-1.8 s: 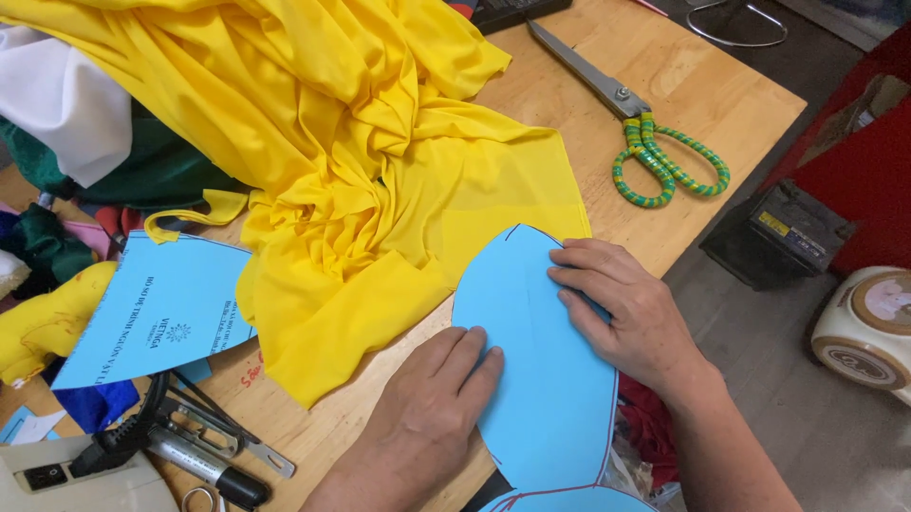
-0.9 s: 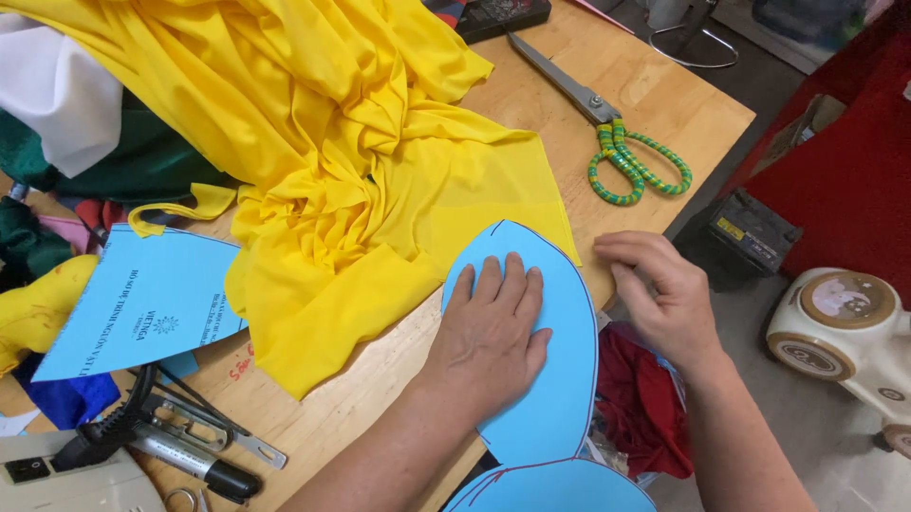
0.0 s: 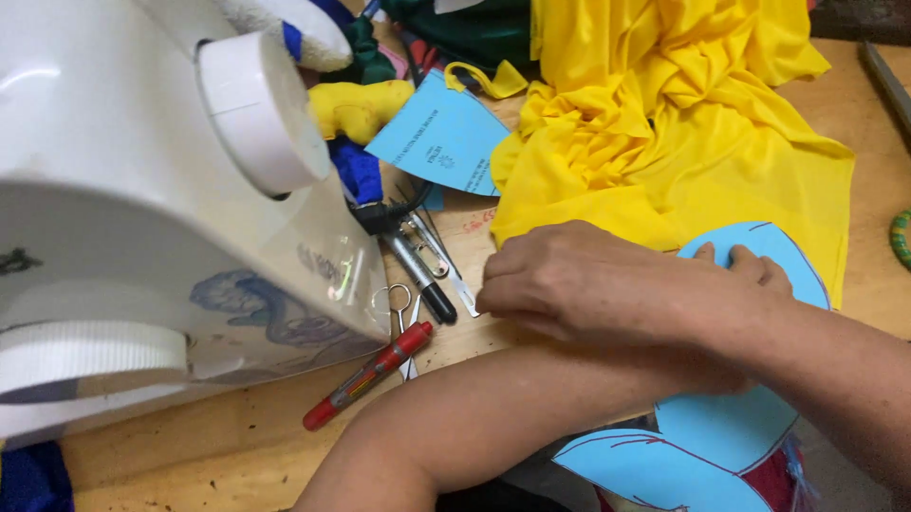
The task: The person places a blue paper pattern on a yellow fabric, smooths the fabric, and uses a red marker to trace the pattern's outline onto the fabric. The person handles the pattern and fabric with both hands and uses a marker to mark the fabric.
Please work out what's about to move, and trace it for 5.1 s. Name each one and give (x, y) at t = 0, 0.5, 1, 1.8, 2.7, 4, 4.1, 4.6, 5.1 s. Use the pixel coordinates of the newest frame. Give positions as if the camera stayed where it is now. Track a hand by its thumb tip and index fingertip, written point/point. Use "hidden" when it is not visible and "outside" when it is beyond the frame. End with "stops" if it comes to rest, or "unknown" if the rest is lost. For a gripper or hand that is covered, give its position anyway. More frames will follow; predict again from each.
red marker: (370, 375) (372, 381) (825, 210) (872, 254) (784, 233) (814, 229) (819, 227) (804, 230) outside
red marker cap: (320, 414) (333, 415) (721, 245) (844, 315) (743, 247) hidden hidden (492, 208) (492, 208)
yellow fabric: (669, 121) (669, 121) (669, 121) (669, 121) (669, 121) (669, 121) (669, 121) (669, 121) (669, 102)
left hand: (763, 342)/(761, 281) (781, 341)/(786, 302) (766, 342)/(787, 291) (780, 344)/(794, 288) (797, 252)/(750, 256) (793, 254)/(757, 306) (722, 222)/(729, 278) (762, 313)/(756, 287) (695, 243)/(700, 226)
right hand: (511, 311)/(518, 315) (405, 338)/(412, 330) outside outside/(882, 202) (878, 210)/(835, 226) (889, 202)/(846, 222) (890, 200)/(853, 219) (886, 199)/(841, 215) outside

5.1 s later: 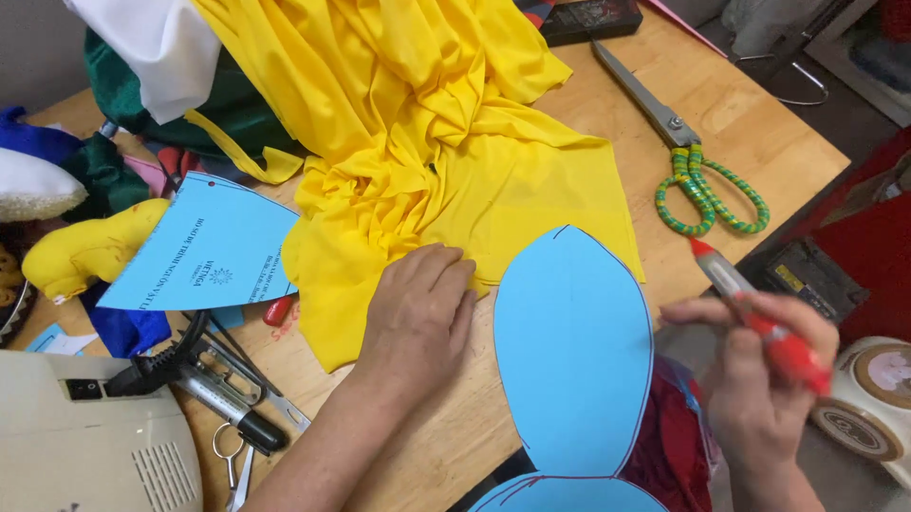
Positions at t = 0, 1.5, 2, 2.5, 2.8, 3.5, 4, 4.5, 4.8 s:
blue fish-shaped paper pattern: (574, 370) hidden hidden (770, 368) (771, 365) (764, 368) (666, 340) (669, 344) (768, 257)
red marker: (759, 316) hidden hidden (893, 444) (892, 440) (890, 435) (796, 365) (799, 356) (807, 267)
yellow fabric: (416, 154) (419, 144) (427, 136) (432, 136) (437, 135) (434, 133) (421, 140) (414, 145) (412, 145)
left hand: (471, 287)/(471, 269) (479, 272)/(480, 270) (594, 208)/(595, 202) (608, 213)/(608, 213) (625, 210)/(620, 209) (558, 201)/(562, 190) (484, 271)/(479, 264) (502, 201)/(495, 203) (498, 204)/(494, 208)

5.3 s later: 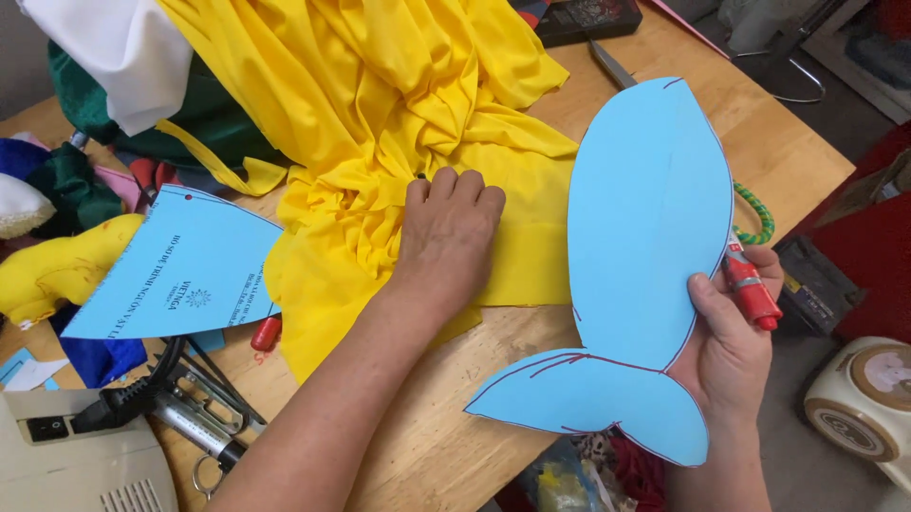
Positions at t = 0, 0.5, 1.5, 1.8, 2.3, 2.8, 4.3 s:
blue fish-shaped paper pattern: (646, 245) (653, 338) (588, 392) (587, 391) (585, 392) (593, 392) (594, 393)
red marker: (743, 273) (790, 344) (739, 410) (737, 405) (730, 401) (732, 395) (730, 388)
left hand: (463, 232)/(490, 216) (432, 260)/(464, 230) (513, 338)/(528, 321) (511, 339)/(529, 320) (504, 338)/(525, 321) (508, 355)/(520, 374) (555, 356)/(552, 327)
right hand: (701, 284)/(752, 253) (715, 381)/(793, 333) (647, 432)/(724, 414) (646, 431)/(723, 412) (644, 427)/(717, 410) (649, 425)/(724, 402) (652, 421)/(721, 396)

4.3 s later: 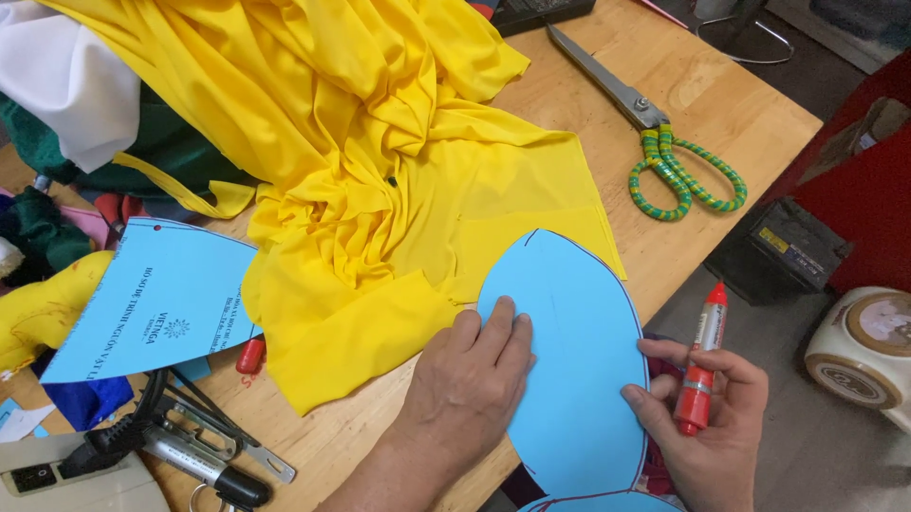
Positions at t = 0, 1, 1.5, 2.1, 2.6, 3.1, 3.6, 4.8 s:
red marker: (703, 357) (725, 360) (806, 311) (611, 220) (608, 232) (604, 206) (753, 131) (585, 211)
left hand: (528, 345)/(522, 318) (578, 365)/(546, 300) (586, 370)/(548, 300) stops
right hand: (633, 398)/(695, 366) (658, 394)/(718, 366) (744, 346)/(796, 319) (636, 222)/(605, 201) (635, 229)/(601, 208) (611, 201)/(594, 190) (756, 121)/(747, 111) (581, 205)/(575, 199)

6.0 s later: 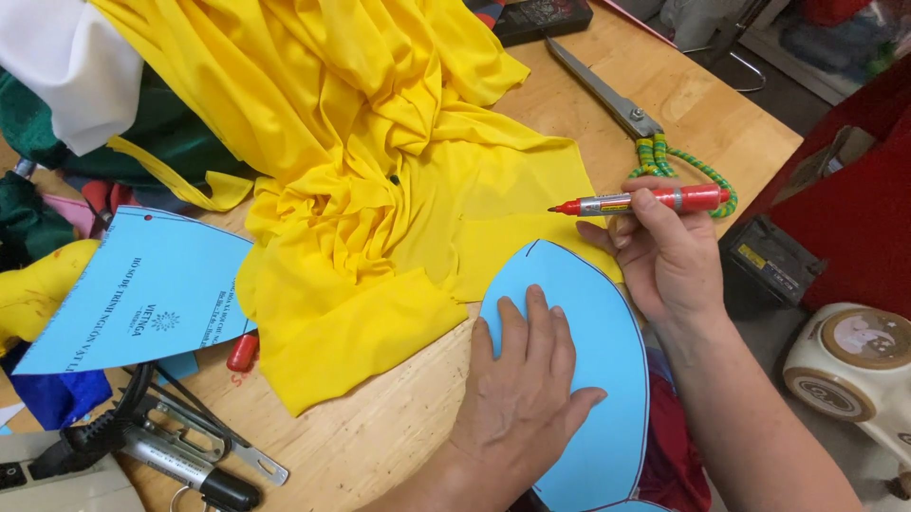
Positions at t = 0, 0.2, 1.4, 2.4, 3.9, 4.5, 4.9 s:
red marker: (638, 202) (637, 201) (564, 217) (532, 235) (537, 221) (534, 233) (548, 215)
right hand: (637, 194)/(629, 188) (636, 194)/(628, 189) (549, 219)/(549, 214) (512, 248)/(511, 242) (520, 222)/(519, 223) (512, 245)/(513, 241) (528, 220)/(529, 215)

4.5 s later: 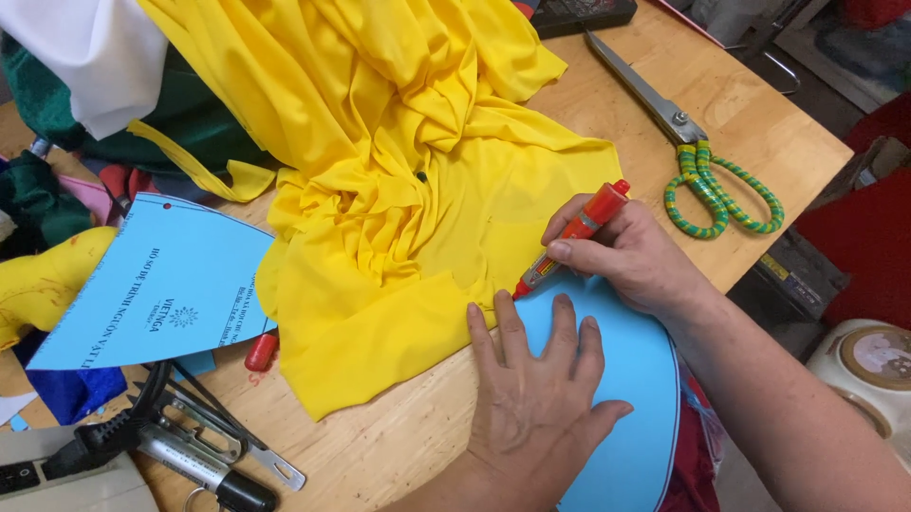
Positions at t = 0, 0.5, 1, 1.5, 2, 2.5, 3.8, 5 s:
red marker: (572, 239) (587, 220) (588, 222) (599, 218) (605, 224) (613, 221) (651, 205) (670, 204)
left hand: (628, 409)/(591, 320) (629, 411)/(592, 320) (628, 411)/(591, 320) (629, 410)/(592, 321) (627, 412)/(591, 320) (630, 410)/(588, 325) (629, 409)/(590, 328) (609, 345)/(589, 276)
right hand: (548, 250)/(548, 246) (565, 224)/(566, 219) (565, 229)/(566, 225) (576, 222)/(579, 218) (585, 226)/(587, 220) (591, 223)/(592, 217) (628, 198)/(632, 199) (644, 195)/(648, 198)

